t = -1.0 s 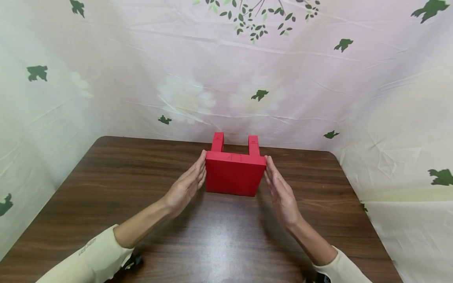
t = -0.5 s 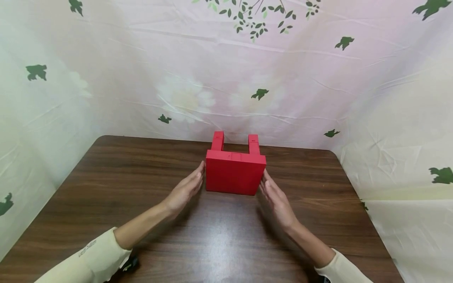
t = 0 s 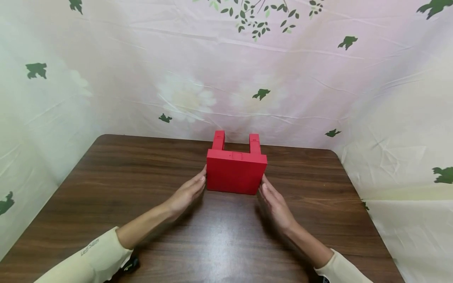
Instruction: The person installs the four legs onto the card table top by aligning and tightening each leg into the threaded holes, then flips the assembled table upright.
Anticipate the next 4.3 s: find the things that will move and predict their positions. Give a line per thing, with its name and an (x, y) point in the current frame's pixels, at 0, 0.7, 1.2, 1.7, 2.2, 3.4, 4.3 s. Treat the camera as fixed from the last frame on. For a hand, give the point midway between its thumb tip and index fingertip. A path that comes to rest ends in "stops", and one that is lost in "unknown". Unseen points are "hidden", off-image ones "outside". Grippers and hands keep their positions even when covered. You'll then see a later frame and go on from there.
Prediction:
small red table: (236, 167) (236, 168) (236, 168) (237, 168) (237, 163) (238, 155) (238, 154)
left hand: (208, 172) (212, 173) (213, 178) (216, 174) (219, 161) (226, 142) (226, 141)
right hand: (264, 180) (262, 180) (261, 186) (261, 179) (261, 165) (260, 142) (259, 142)

